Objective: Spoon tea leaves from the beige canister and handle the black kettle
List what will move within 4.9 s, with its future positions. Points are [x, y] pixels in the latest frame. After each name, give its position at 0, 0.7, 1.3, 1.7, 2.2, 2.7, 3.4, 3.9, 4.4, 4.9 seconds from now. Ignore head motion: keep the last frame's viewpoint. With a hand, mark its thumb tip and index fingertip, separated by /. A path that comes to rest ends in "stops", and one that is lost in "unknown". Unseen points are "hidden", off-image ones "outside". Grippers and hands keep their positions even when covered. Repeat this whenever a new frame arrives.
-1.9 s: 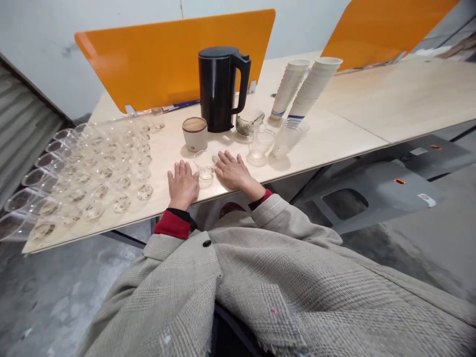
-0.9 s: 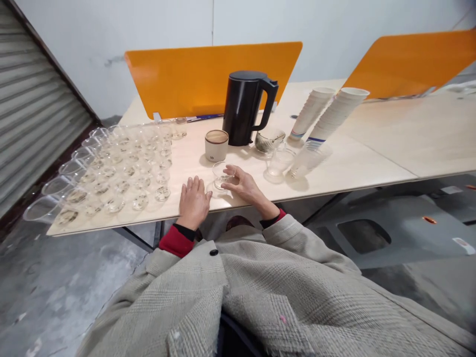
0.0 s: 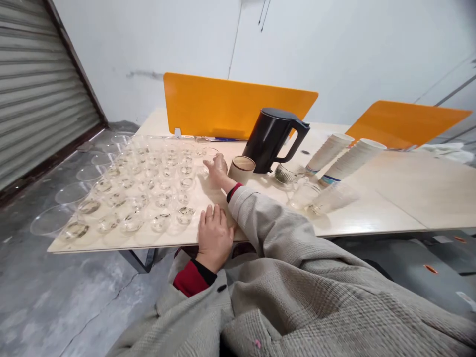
clear plastic cup: [210, 159] [202, 158] [202, 155] stops
left hand: [230, 226]/[223, 210] [230, 228]/[224, 210] [230, 226]/[223, 210] [231, 224]/[222, 208] [232, 221]/[225, 207] [241, 215]/[234, 203] [245, 201]/[235, 187] [247, 204]/[240, 191] [246, 205]/[239, 194] [245, 206]/[240, 195]

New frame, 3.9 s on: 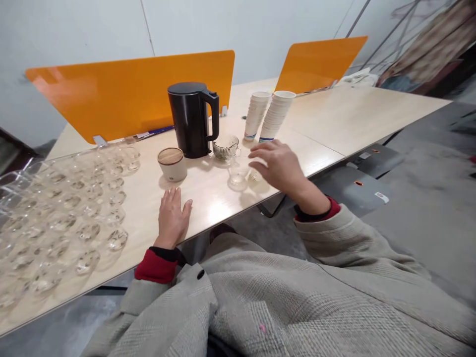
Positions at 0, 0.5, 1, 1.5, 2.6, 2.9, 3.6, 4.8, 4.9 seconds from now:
clear plastic cup: hidden [262, 160] [259, 159] [200, 170] [180, 191] [181, 189] [179, 186] stops
beige tea canister: [173, 168] [173, 168] [173, 168] [173, 168] [173, 168] [173, 168] [173, 168] [171, 154] [170, 146]
round wooden canister lid: [170, 156] [170, 156] [170, 156] [170, 156] [170, 156] [170, 156] [170, 156] [168, 141] [168, 131]
left hand: [189, 201]/[181, 189] [188, 202]/[182, 192] [188, 203]/[183, 193] [175, 205]/[173, 196] stops
right hand: [250, 159]/[246, 159] [244, 168]/[242, 172] [248, 160]/[245, 167] [208, 168]/[205, 176] [185, 194]/[185, 200] [184, 191]/[185, 197] [181, 188]/[181, 192] [162, 151]/[168, 139] [162, 142]/[170, 126]

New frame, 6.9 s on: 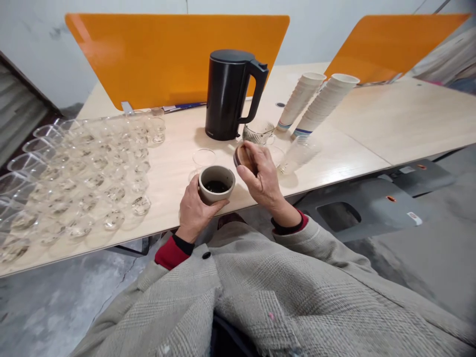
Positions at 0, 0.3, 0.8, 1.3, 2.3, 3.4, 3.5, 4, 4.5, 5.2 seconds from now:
round wooden canister lid: [244, 159] [248, 176] stops
long gold spoon: [263, 133] [263, 133] [263, 133] [263, 132] [228, 179] [236, 149] [233, 143] [238, 137] [250, 134] [262, 132]
right hand: [235, 168]/[239, 142] [237, 183]/[242, 164] [263, 157]/[267, 139] [273, 132]/[264, 133] [240, 174]/[231, 180] [258, 141]/[252, 148] [255, 142]/[244, 147] [262, 134]/[252, 137] unknown

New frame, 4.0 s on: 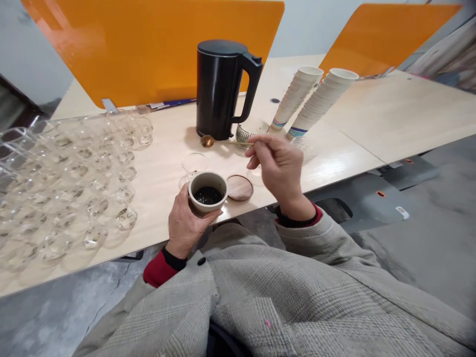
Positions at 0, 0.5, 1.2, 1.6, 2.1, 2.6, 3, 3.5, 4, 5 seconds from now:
beige tea canister: [207, 195] [207, 195] [207, 194] [207, 195] [203, 197] [201, 200] [202, 202] [202, 203] [201, 203] [227, 148]
round wooden canister lid: [239, 187] [239, 187] [239, 187] [237, 192] [204, 195] [199, 193] [202, 196] [201, 194] [201, 198] [232, 131]
long gold spoon: [231, 143] [243, 138] [256, 134] stops
left hand: [219, 209]/[191, 181] [219, 208]/[190, 180] [220, 209]/[191, 181] [220, 209]/[191, 181] [220, 210]/[190, 183] [219, 209]/[192, 182] [219, 208]/[190, 181] [219, 208]/[191, 180] [218, 208]/[190, 181] [188, 204]/[181, 190]

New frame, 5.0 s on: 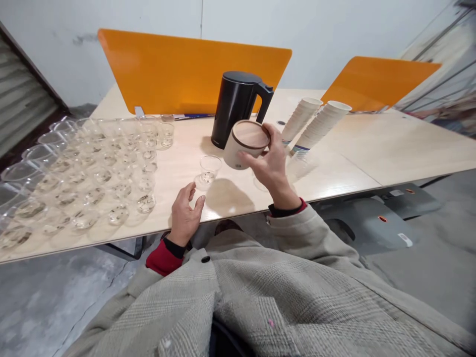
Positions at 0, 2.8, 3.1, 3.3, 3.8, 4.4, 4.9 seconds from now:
beige tea canister: [244, 148] [202, 144] stops
round wooden canister lid: [250, 135] [202, 133] stops
black electric kettle: [237, 105] hidden [239, 110] [246, 100] [275, 57] [285, 145] [271, 180]
left hand: [202, 196]/[196, 183] [206, 194]/[201, 178] [206, 194]/[200, 180] [206, 195]/[200, 180] [205, 194]/[200, 180] [248, 201]/[221, 162] [268, 205]/[253, 185]

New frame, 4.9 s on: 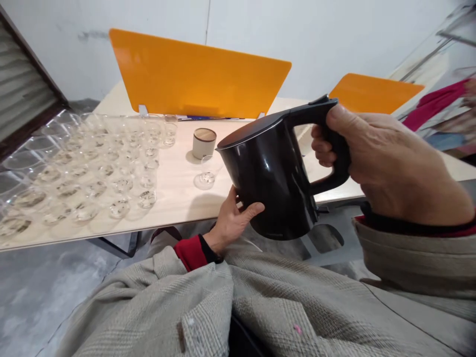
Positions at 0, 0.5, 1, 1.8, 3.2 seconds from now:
black electric kettle: [271, 178] [265, 178] [262, 178] stops
left hand: [267, 203]/[252, 185] [258, 191]/[253, 188] [254, 189]/[252, 183] [254, 188]/[252, 186] [260, 193]/[252, 183]
right hand: [323, 111]/[321, 142] [285, 108]/[293, 134] [273, 109]/[280, 131] [263, 110]/[272, 131] [292, 110]/[294, 132]

